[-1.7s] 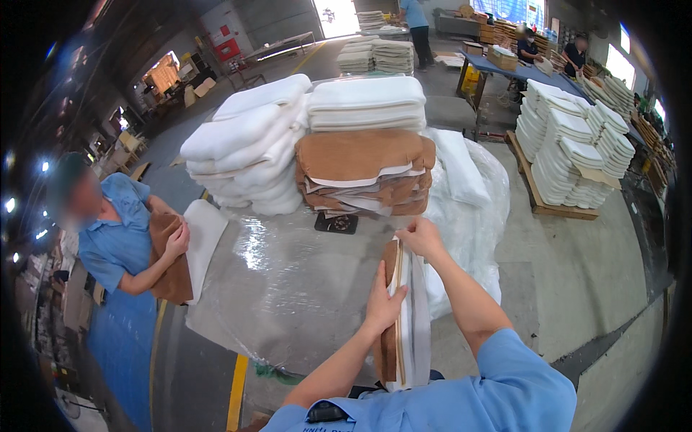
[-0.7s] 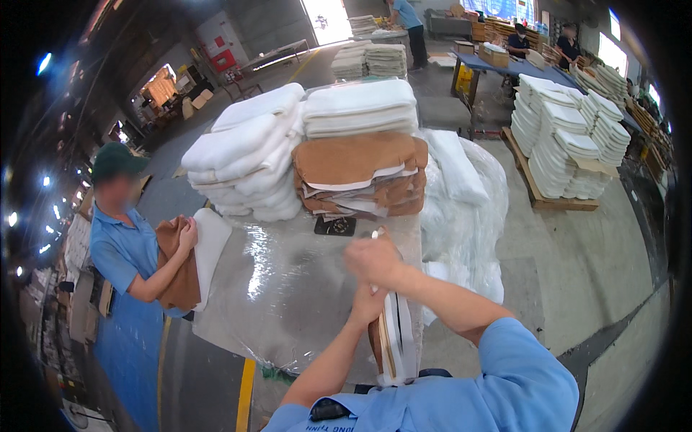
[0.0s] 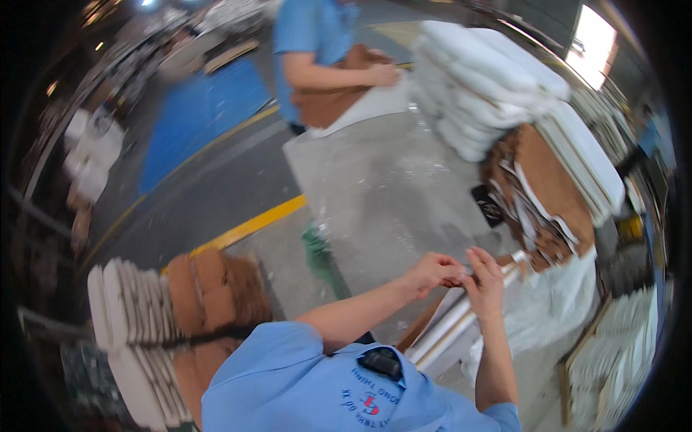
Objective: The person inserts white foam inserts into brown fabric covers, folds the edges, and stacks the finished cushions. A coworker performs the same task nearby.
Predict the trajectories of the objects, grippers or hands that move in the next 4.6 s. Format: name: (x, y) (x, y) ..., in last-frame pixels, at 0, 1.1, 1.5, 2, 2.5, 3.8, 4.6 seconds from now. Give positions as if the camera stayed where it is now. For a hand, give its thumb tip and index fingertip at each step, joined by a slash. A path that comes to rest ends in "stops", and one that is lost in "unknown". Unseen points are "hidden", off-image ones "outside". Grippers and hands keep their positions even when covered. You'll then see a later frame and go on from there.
brown fabric-covered cushion with white foam insert: (460, 319) (476, 305) (470, 311) (469, 308) (470, 306) (483, 306) (482, 298)
left hand: (463, 269)/(464, 271) (307, 239)/(302, 231) (447, 212)/(454, 208) (523, 268)/(529, 265) (527, 264)/(527, 263) (516, 262)/(515, 262) (538, 240)/(531, 248)
right hand: (463, 277)/(472, 254) (476, 278)/(483, 269) (527, 281)/(529, 283) (531, 274)/(521, 276) (523, 269)/(515, 270) (534, 252)/(516, 255) (551, 243)/(545, 235)

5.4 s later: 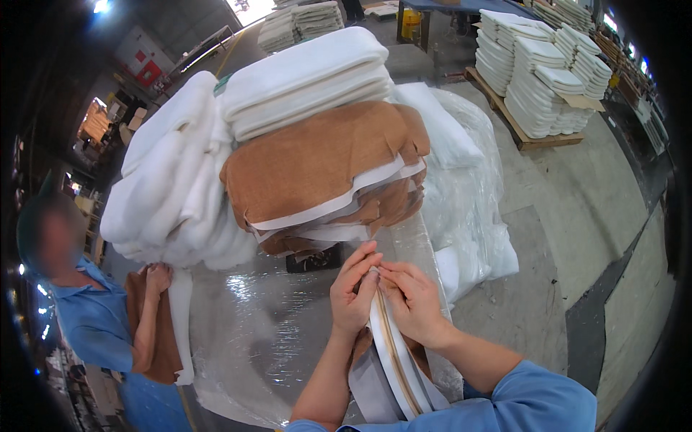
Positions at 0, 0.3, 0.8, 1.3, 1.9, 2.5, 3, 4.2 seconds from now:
brown fabric-covered cushion with white foam insert: (391, 351) (390, 340) (404, 348) (401, 346) (370, 359) (379, 379) (391, 368) (356, 373)
left hand: (374, 275)/(379, 256) (372, 273)/(378, 268) (366, 279)/(371, 277) (332, 408)/(335, 399) (287, 397)/(283, 380) (298, 320)/(316, 301) (327, 321)/(314, 301) (310, 333)/(305, 332)
right hand: (386, 283)/(382, 272) (384, 286)/(381, 276) (373, 246)/(362, 249) (383, 227)/(378, 238) (472, 300)/(471, 302) (438, 408)/(429, 402) (313, 307)/(303, 298) (319, 319)/(307, 323)

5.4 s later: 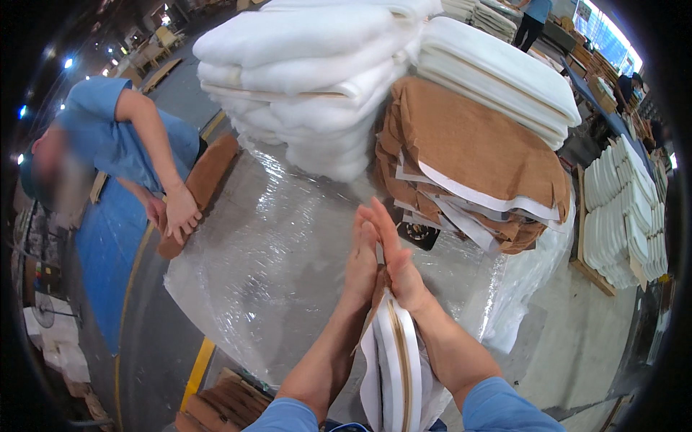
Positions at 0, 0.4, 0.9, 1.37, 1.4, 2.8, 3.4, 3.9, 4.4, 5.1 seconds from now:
brown fabric-covered cushion with white foam insert: (398, 356) (394, 361) (400, 368) (396, 356) (394, 355) (402, 353) (396, 349) (401, 351) (407, 352) (440, 359)
left hand: (357, 224)/(354, 209) (344, 244)/(354, 237) (374, 297)/(366, 270) (360, 304)/(362, 284) (359, 306)/(361, 287) (479, 294)/(463, 283) (377, 238)/(407, 261) (376, 245)/(405, 241) (374, 252)/(375, 231) (367, 386)/(370, 385)
right hand: (410, 255)/(371, 203) (393, 290)/(366, 234) (375, 294)/(365, 262) (370, 295)/(369, 286) (369, 296)/(369, 287) (401, 317)/(398, 312) (396, 318)/(393, 316) (444, 287)/(405, 274) (416, 242)/(382, 194) (498, 276)/(487, 265)

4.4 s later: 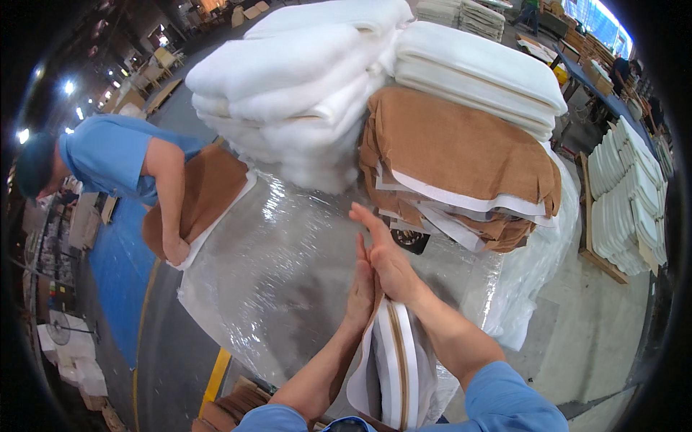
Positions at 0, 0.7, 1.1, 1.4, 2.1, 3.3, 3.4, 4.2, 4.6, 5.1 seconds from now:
brown fabric-covered cushion with white foam insert: (391, 351) (436, 359) (413, 386) (405, 388) (387, 393) (459, 389) (462, 393) (416, 410) (404, 410) (408, 407)
left hand: (357, 259)/(363, 239) (368, 386)/(373, 385) (283, 386)/(309, 385) (293, 392)/(318, 391) (268, 384)/(297, 383) (372, 416)/(388, 399) (380, 424)/(398, 406) (324, 401)/(335, 392) (360, 382)/(350, 381) (370, 373)/(361, 372)
right hand: (385, 248)/(359, 205) (488, 274)/(479, 264) (536, 329)/(507, 335) (505, 349)/(484, 355) (481, 360)/(460, 364) (532, 367)/(516, 356) (533, 368)/(519, 356) (537, 375)/(518, 389) (479, 375)/(476, 375) (459, 361)/(451, 357)

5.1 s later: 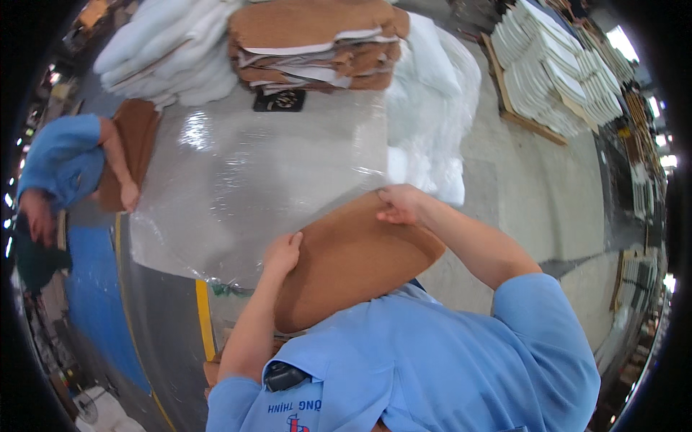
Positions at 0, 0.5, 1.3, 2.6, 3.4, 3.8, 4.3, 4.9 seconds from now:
brown fabric-covered cushion with white foam insert: (355, 259) (356, 263) (341, 195) (343, 189) (350, 186) (346, 192) (353, 218) (329, 231)
left hand: (302, 233)/(298, 241) (298, 232)/(295, 241) (249, 167)/(260, 153) (317, 168)/(320, 161) (312, 142)/(311, 130) (335, 206)/(328, 188) (263, 206)/(248, 176) (275, 273)/(275, 265)
right hand: (381, 194)/(374, 196) (376, 194)/(374, 197) (364, 230)/(367, 186) (348, 157)/(336, 155) (352, 131)/(335, 131) (359, 180)/(374, 152) (424, 234)/(390, 182) (284, 226)/(285, 197)

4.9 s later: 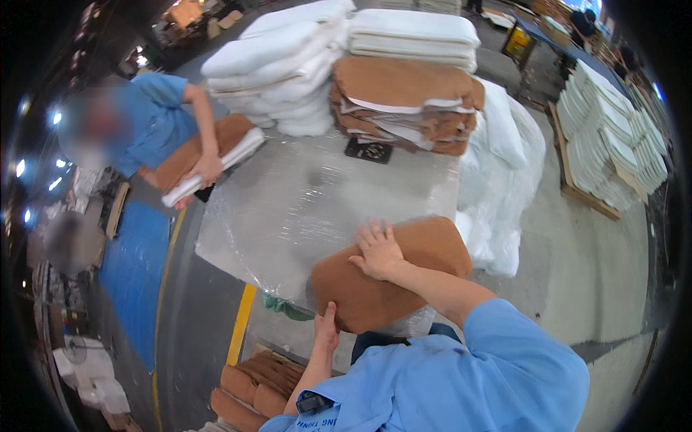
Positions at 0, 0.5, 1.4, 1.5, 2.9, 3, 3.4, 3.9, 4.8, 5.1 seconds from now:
brown fabric-covered cushion with white foam insert: (389, 274) (393, 276) (390, 281) (390, 280) (381, 264) (380, 254) (344, 277) (296, 308) (287, 343) (352, 307)
left hand: (332, 300)/(332, 294) (358, 285)/(347, 261) (345, 316)/(320, 299) (345, 315)/(321, 298) (341, 280)/(341, 247) (355, 289)/(354, 245) (329, 316)/(321, 266) (284, 340)/(260, 303) (262, 368)/(243, 344) (312, 341)/(296, 316)
right hand: (351, 261)/(357, 237) (405, 273)/(404, 244) (443, 264)/(447, 245) (444, 264)/(448, 245) (393, 310)/(412, 237) (373, 313)/(402, 236) (346, 334)/(370, 259) (330, 369)/(313, 342) (338, 326)/(324, 303) (386, 300)/(372, 281)

